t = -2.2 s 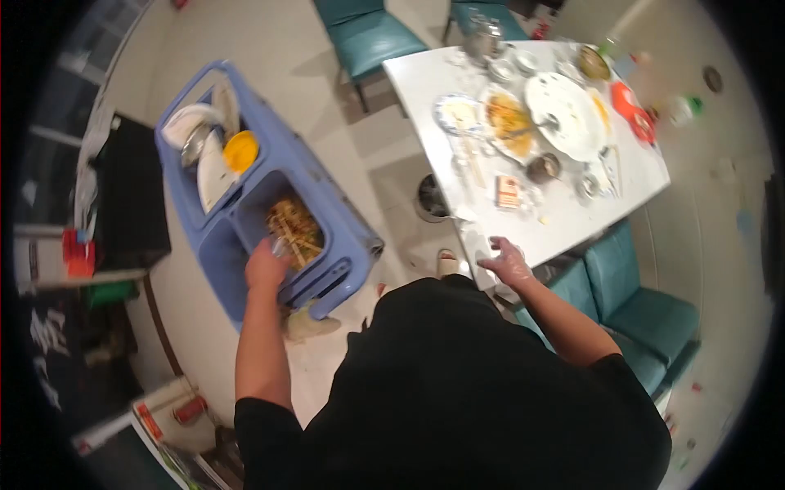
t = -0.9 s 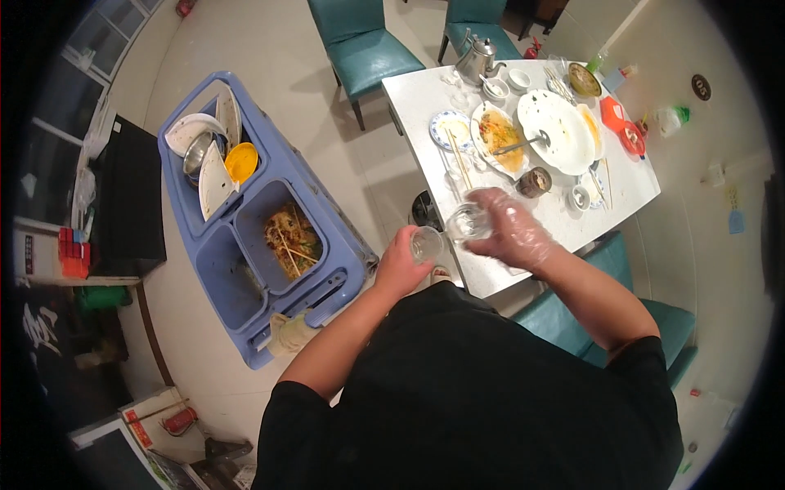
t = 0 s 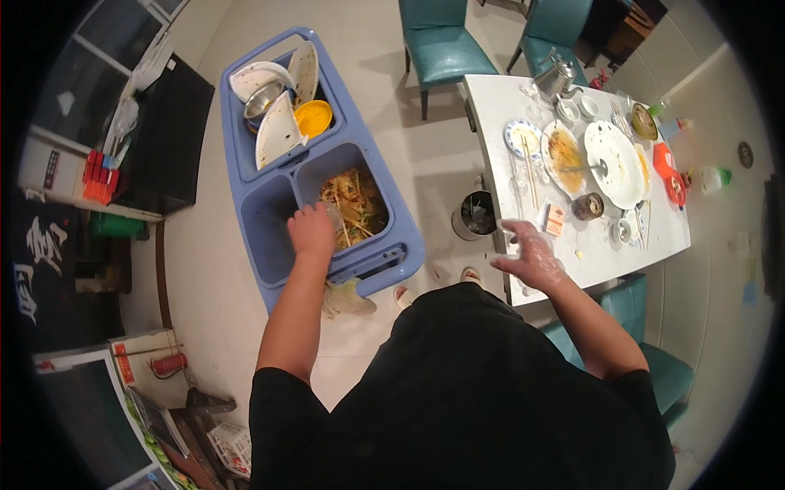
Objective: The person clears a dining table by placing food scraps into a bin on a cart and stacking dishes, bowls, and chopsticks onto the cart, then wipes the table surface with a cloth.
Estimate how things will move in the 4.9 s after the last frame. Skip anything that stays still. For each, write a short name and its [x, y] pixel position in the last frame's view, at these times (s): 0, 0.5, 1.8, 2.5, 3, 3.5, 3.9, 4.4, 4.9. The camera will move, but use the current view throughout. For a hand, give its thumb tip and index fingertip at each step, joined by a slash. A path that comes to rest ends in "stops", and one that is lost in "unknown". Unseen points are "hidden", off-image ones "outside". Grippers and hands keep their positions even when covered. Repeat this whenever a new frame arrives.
clear drinking glass: [331, 217] [443, 208] hidden hidden hidden hidden hidden hidden hidden
clear drinking glass: [334, 217] [444, 202] hidden hidden hidden hidden hidden hidden hidden
clear drinking glass: [519, 176] [519, 176] [531, 173] [452, 171] [321, 216] [402, 174] [453, 220] hidden hidden
pair of wooden chopsticks: [530, 174] [530, 174] [525, 177] [441, 179] [349, 205] stops
left hand: [325, 227]/[318, 211] [456, 204]/[440, 206] [526, 188]/[516, 166] [459, 186]/[433, 165] [319, 221]/[316, 209] [416, 180]/[388, 161] [464, 234]/[447, 235] [470, 257]/[467, 258] [454, 261]/[448, 257]
right hand: [498, 262]/[505, 225] [558, 299]/[572, 284] [590, 332]/[596, 326] [562, 290]/[566, 280] [527, 287]/[531, 274] [535, 302]/[540, 290] [571, 333]/[576, 325] [578, 315]/[581, 309] [544, 220]/[546, 211]

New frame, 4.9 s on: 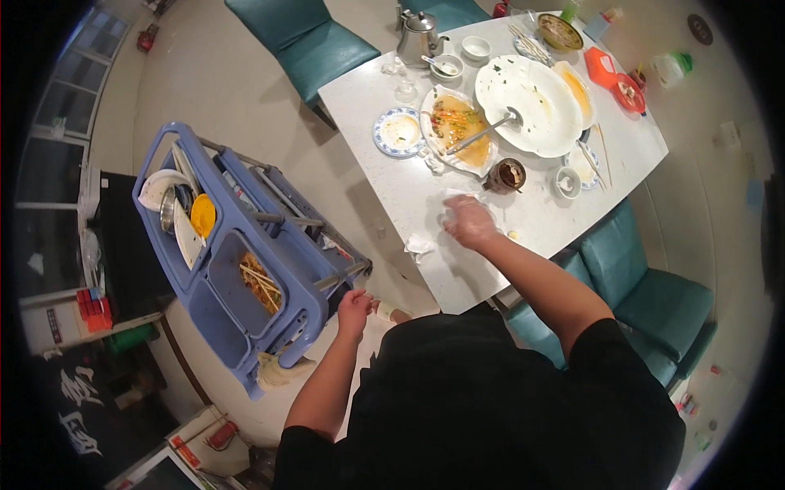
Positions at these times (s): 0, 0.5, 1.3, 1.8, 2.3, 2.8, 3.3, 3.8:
orange and white cigarette pack: [461, 218] [474, 230] [493, 249] stops
metal ladle: [483, 132] [485, 132] [534, 126] [545, 140] [552, 134] stops
small blue-rimmed plate: [399, 132] [399, 132] [399, 133] [390, 146] [386, 159] [380, 170] [366, 178] [327, 217]
white leaf-shaped platter: [457, 130] [457, 130] [457, 130] [457, 130] [457, 130] [460, 131] [457, 131] [422, 140]
left hand: [369, 296]/[366, 291] [407, 209]/[404, 205] [392, 159]/[394, 163] [379, 172]/[380, 172] [375, 184]/[369, 182] [367, 198]/[362, 195] [354, 210]/[350, 207] [322, 250]/[321, 245]
right hand: [448, 219]/[449, 206] [449, 207]/[454, 199] [537, 158]/[533, 162] [558, 181]/[556, 184] [512, 225]/[506, 227] [484, 176]/[488, 175] [475, 174]/[476, 170] [471, 175]/[480, 169]

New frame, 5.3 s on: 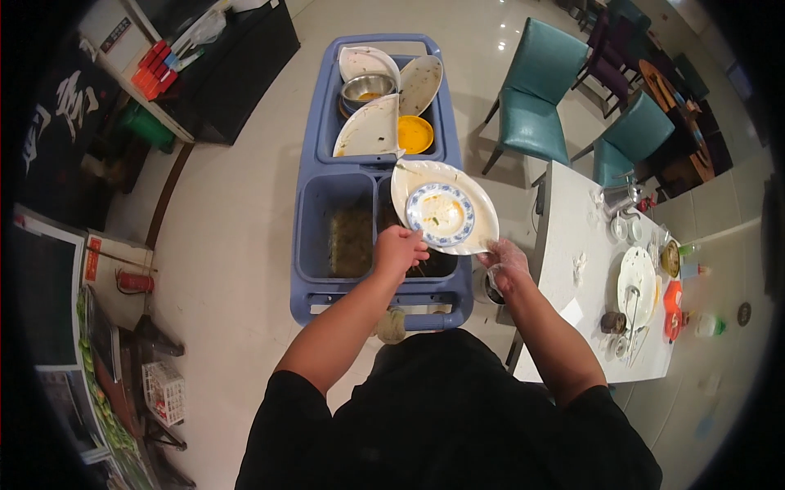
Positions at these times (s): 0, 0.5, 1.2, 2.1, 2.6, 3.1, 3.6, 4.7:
metal ladle: [634, 314] [634, 314] hidden [633, 318] [632, 311] [654, 314] [695, 317] [461, 195]
small blue-rimmed plate: [439, 214] [439, 138] hidden hidden hidden hidden hidden hidden
white leaf-shaped platter: [445, 206] [444, 132] [418, 116] stops
large white scalloped bowl: [635, 288] [635, 288] [635, 288] [635, 288] [636, 289] [646, 287] [603, 199] [384, 80]
left hand: [418, 229]/[416, 234] [384, 282]/[384, 285] [411, 302]/[410, 300] [574, 322]/[569, 320] [614, 293]/[611, 284] [626, 284]/[626, 276] [548, 203]/[547, 187] [336, 112]/[341, 127]
right hand: [492, 242]/[487, 238] [464, 163]/[463, 160] [508, 243]/[506, 239] [631, 346]/[636, 344] [637, 334]/[636, 331] [651, 346]/[652, 340] [675, 348]/[679, 339] [488, 222]/[489, 211]

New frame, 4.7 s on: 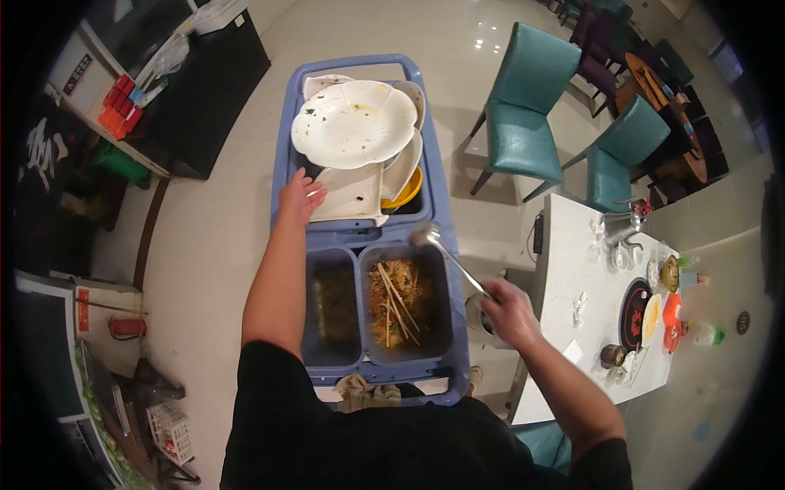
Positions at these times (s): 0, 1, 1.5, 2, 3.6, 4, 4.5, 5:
white oval plate with yellow sauce: [651, 318] [651, 318] [649, 320] [643, 324] [343, 199] stops
left hand: [303, 168]/[311, 180] [557, 361]/[556, 355] [590, 380]/[586, 377] [582, 382]/[579, 378] [396, 388]/[397, 384] [530, 377]/[530, 373] [580, 392]/[578, 387] [590, 397]/[584, 394]
right hand: [486, 301]/[486, 286] [607, 387]/[608, 380] [639, 346]/[638, 348] [631, 349]/[631, 348] [509, 321]/[501, 316] [624, 382]/[621, 381] [629, 375]/[630, 372] [619, 375]/[617, 378]

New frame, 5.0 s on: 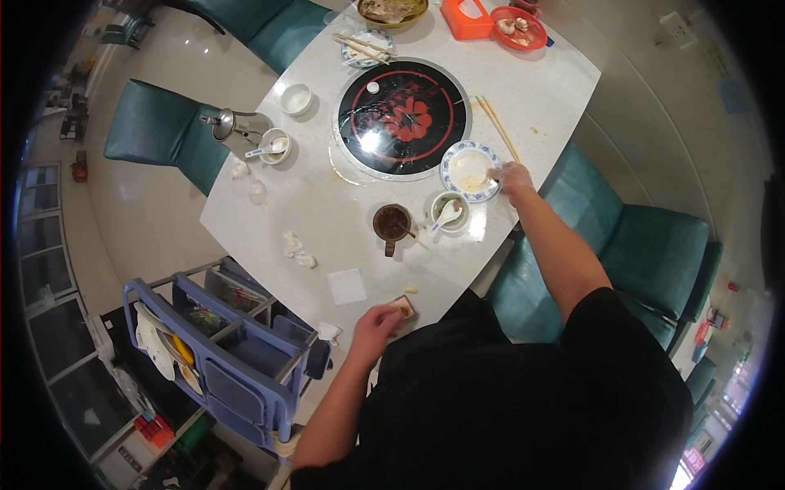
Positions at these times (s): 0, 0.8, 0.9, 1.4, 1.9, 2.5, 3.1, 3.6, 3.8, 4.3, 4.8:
small blue-rimmed plate: [471, 171] [495, 266] [476, 287] [217, 381] [193, 369] [186, 378] [186, 378] [186, 378] [186, 378] [186, 378] hidden
small white bowl: [449, 212] [419, 296] [395, 316] [261, 444] [252, 456] [232, 417] [229, 415] [205, 395] [193, 376] [185, 374] hidden
white ceramic spoon: [445, 217] [407, 298] [381, 320] [255, 451] [249, 465] [207, 433] [220, 417] [200, 400] hidden hidden hidden
left hand: [398, 315]/[397, 309] [416, 301]/[420, 296] [394, 319]/[397, 314] [274, 444]/[270, 435] [265, 459]/[262, 452] [242, 422]/[240, 414] [242, 417]/[229, 414] [207, 401]/[209, 395] [190, 384]/[191, 376] [188, 383]/[193, 383] [254, 391]/[251, 387]
right hand: [490, 173]/[497, 174] [524, 259]/[528, 255] [507, 272]/[511, 267] [224, 367]/[227, 360] [201, 365]/[201, 364] [210, 416]/[212, 414] [229, 402]/[232, 399] [237, 415]/[228, 403] [271, 409]/[269, 396] [351, 398]/[358, 386] [429, 291]/[430, 277]

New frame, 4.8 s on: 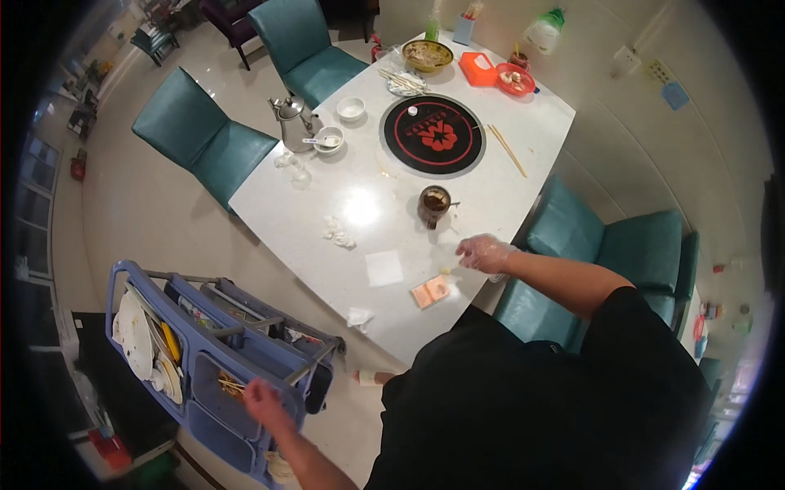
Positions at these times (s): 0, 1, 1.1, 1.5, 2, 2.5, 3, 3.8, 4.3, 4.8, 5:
green plastic bottle: [433, 28] [433, 28] [433, 28] [429, 33] [459, 52] [398, 185] [400, 251] [329, 389] [322, 458] [265, 489] outside
yellow patterned bowl: [427, 55] [427, 55] [427, 55] [427, 55] [427, 55] [427, 55] [443, 63] [405, 211] [288, 337] [225, 398] [214, 409]
left hand: [261, 384]/[257, 381] [423, 327]/[408, 329] [436, 340]/[421, 345] [459, 351]/[448, 361] [449, 160]/[423, 150] [435, 176]/[403, 173] [433, 239]/[401, 245] [360, 394]/[328, 392] [342, 462]/[319, 465] outside outside
right hand: [465, 265]/[463, 255] [465, 57]/[468, 50] [448, 37]/[454, 32] [427, 19]/[434, 15] [469, 35]/[460, 34] [433, 67]/[432, 79] [463, 78]/[459, 80] [451, 205]/[442, 207] [327, 323]/[320, 325] [233, 394]/[220, 370] [235, 408]/[202, 389]

